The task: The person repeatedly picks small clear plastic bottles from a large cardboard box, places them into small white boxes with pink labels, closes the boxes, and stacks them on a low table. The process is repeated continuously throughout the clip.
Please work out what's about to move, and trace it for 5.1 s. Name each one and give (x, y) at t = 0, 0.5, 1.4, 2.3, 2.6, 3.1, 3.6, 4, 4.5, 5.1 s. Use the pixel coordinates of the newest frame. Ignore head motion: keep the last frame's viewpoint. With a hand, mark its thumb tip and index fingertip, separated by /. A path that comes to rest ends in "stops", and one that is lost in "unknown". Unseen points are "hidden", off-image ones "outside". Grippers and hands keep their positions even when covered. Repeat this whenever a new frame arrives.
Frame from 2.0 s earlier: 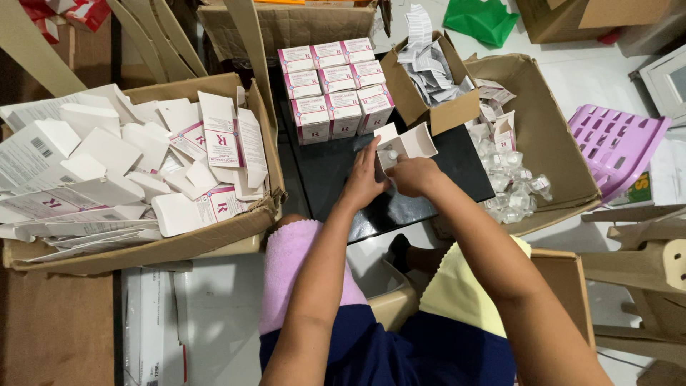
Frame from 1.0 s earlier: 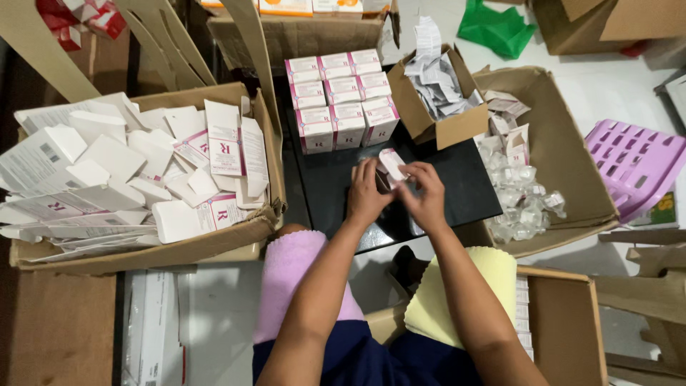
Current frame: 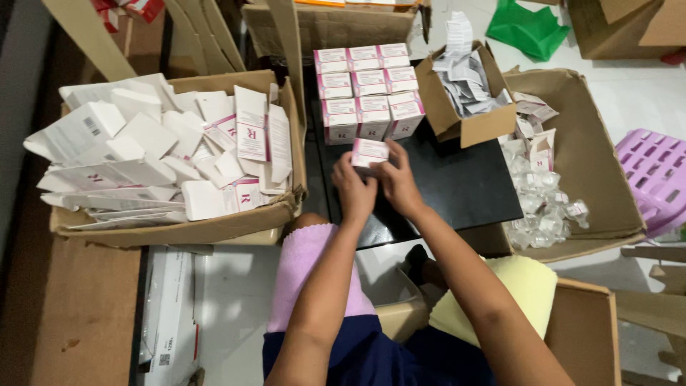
white and pink carton: (370, 157) (347, 142) (346, 156) stops
white and pink carton: hidden hidden hidden hidden hidden hidden hidden hidden (546, 195) (521, 206)
white and pink carton: hidden hidden hidden (504, 182) (500, 188) (506, 173) (505, 175) (503, 177) (502, 186) (484, 173)
left hand: (370, 176)/(351, 152) (355, 163)/(328, 144) (536, 181)/(546, 167) (532, 195)/(527, 144) (506, 193)/(500, 160) (506, 174)/(511, 144) (504, 177)/(512, 145) (504, 180)/(510, 149) (500, 183)/(512, 176) (503, 200)/(496, 196)
right hand: (378, 173)/(374, 165) (358, 160)/(352, 149) (525, 190)/(526, 187) (546, 168)/(540, 166) (530, 158)/(532, 158) (511, 178)/(512, 179) (492, 176)/(517, 175) (509, 177)/(514, 173) (558, 196)/(562, 195) (556, 226)/(569, 210)

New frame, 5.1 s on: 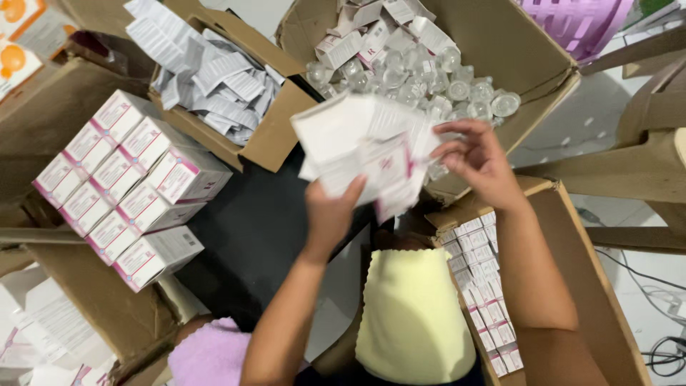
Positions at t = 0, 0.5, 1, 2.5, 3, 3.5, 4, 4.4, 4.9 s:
white and pink carton: (388, 172) (296, 253) (293, 248) (237, 254) (237, 254) (260, 264) (237, 296) (233, 312) (215, 322)
white and pink carton: (338, 139) (335, 247) (333, 236) (298, 256) stops
small clear plastic bottle: hidden hidden hidden (409, 158) (321, 165) (315, 171) stops
small clear plastic bottle: hidden hidden (428, 125) (312, 181) (291, 188) (279, 183) stops
left hand: (361, 181)/(357, 171) (276, 250)/(249, 231) (270, 249)/(239, 237) (325, 185)/(322, 168) (280, 187)/(271, 164) (256, 246)/(229, 237) (252, 267)/(216, 241) (266, 291)/(216, 262) (254, 290)/(201, 259)
right hand: (448, 162)/(453, 133) (421, 156)/(426, 137) (417, 122)/(418, 124) (404, 170)/(413, 150) (321, 192)/(306, 145) (286, 238)/(298, 219) (265, 264)/(251, 233) (261, 227)/(247, 216) (255, 282)/(241, 275)

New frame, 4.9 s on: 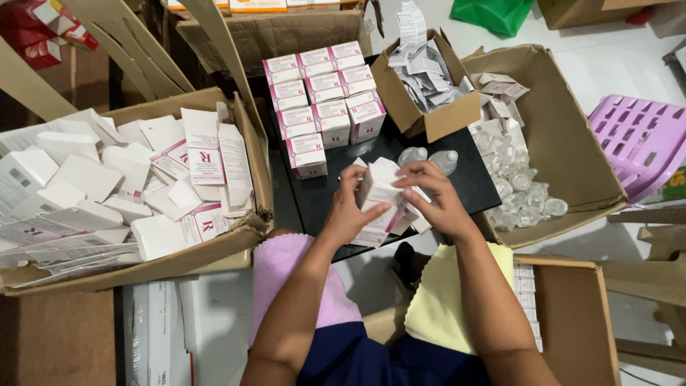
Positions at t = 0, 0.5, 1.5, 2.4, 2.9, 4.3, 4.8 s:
white and pink carton: (381, 199) (392, 190) (318, 178) (369, 172) stops
white and pink carton: (414, 216) (414, 216) (389, 193) (339, 91) stops
small clear plastic bottle: (443, 162) (443, 162) (443, 162) (443, 162) (443, 162) (455, 173) (446, 189)
folded paper leaflet: hidden hidden hidden (429, 69) (492, 68) (449, 157) (437, 173)
left hand: (389, 205)/(363, 167) (371, 251)/(369, 176) (333, 193)/(293, 165) (375, 197)/(348, 162) (374, 194)/(347, 164) (456, 187)/(453, 161) (452, 205)/(449, 172)
right hand: (404, 194)/(398, 184) (411, 164)/(402, 163) (401, 188)/(400, 176) (429, 94)/(420, 81) (499, 82)/(506, 69) (457, 159)/(456, 158) (443, 170)/(437, 165)

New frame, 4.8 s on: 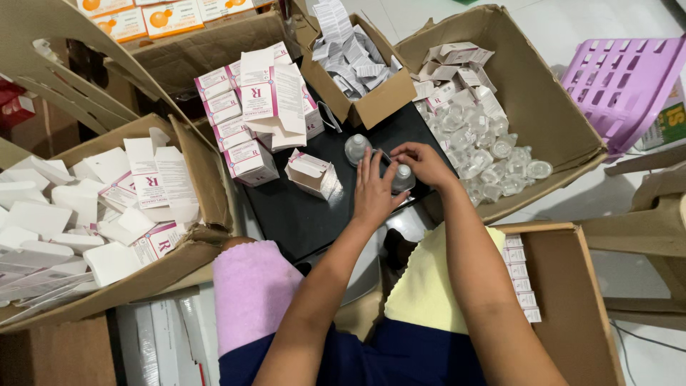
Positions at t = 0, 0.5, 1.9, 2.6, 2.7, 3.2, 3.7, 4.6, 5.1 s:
white and pink carton: (312, 175) (312, 175) (312, 175) (330, 196) (329, 200) (328, 200) (323, 198) (322, 183) (326, 182)
small clear plastic bottle: (402, 178) (411, 162) (390, 162) (321, 213) (319, 219) (308, 210) (304, 208) (302, 196) (311, 190)
folded paper leaflet: (390, 164) (398, 160) (373, 172) (318, 204) (316, 215) (310, 206) (306, 202) hidden hidden
left hand: (407, 194)/(397, 161) (411, 180)/(406, 147) (338, 203)/(295, 187) (332, 220)/(306, 180) (332, 223)/(316, 182) (327, 222)/(310, 175) (327, 220)/(307, 173) (328, 212)/(300, 167) (330, 209)/(302, 165)
right hand: (399, 160)/(393, 156) (417, 146)/(410, 144) (386, 184)/(390, 160) (340, 221)/(325, 187) (341, 228)/(321, 196) (334, 217)/(312, 190) (328, 218)/(317, 187) (327, 205)/(314, 195) (340, 217)/(325, 208)

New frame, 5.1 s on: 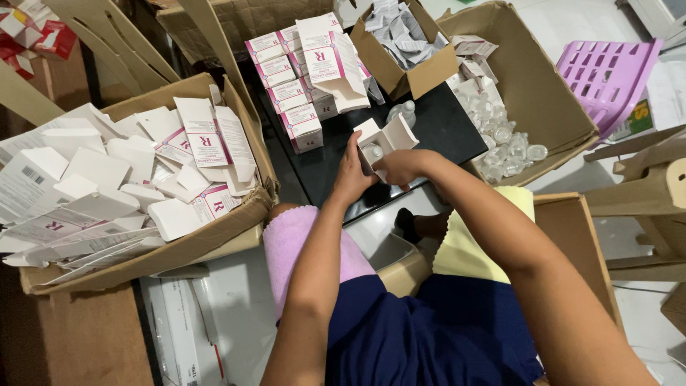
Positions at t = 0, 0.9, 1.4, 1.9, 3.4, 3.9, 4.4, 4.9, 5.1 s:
white and pink carton: (382, 147) (379, 146) (379, 151) (373, 149) (333, 118) (342, 120) stops
white and pink carton: (331, 63) (331, 63) (331, 63) (331, 63) (431, 83) (380, 115) (399, 144) (409, 158) (413, 167)
left hand: (381, 175)/(360, 130) (380, 175)/(356, 130) (385, 166)/(370, 142) (370, 166)/(353, 139) (354, 131)/(350, 109) (373, 133)/(353, 109) (403, 166)/(379, 131) (415, 179)/(393, 128) (416, 181)/(403, 133)
right hand: (396, 180)/(375, 175) (384, 180)/(368, 167) (385, 147)/(389, 136) (368, 170)/(369, 156) (451, 116)/(456, 118) (418, 153)/(418, 149) (412, 147)/(409, 122) (440, 126)/(407, 128) (454, 113)/(419, 116)

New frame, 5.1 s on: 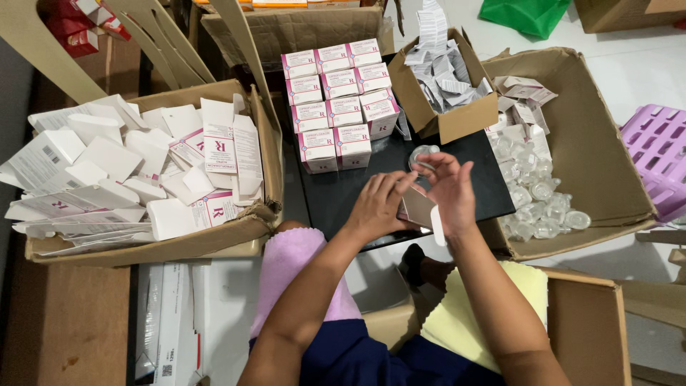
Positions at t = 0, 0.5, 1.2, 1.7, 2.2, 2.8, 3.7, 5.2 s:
white and pink carton: (418, 208) (391, 172) (411, 179) (413, 187) (408, 175) (387, 175) (377, 176) (392, 158)
small clear plastic bottle: (423, 158) (423, 158) (423, 158) (423, 158) (423, 158) (423, 158) (423, 158) (442, 174)
folded paper leaflet: (403, 125) (403, 125) (403, 125) (403, 125) (403, 125) (403, 125) (434, 190) (452, 167)
left hand: (418, 223)/(411, 173) (391, 174)/(353, 148) (423, 212)/(394, 156) (411, 208)/(406, 162) (412, 199)/(404, 151) (390, 200)/(364, 165) (396, 197)/(351, 180) (450, 182)/(441, 159)
right hand: (472, 163)/(434, 158) (417, 178)/(423, 155) (417, 182)/(422, 165) (436, 173)/(433, 167) (421, 179)/(425, 167) (416, 173)/(414, 161) (454, 204)/(458, 202) (452, 189)/(460, 163)

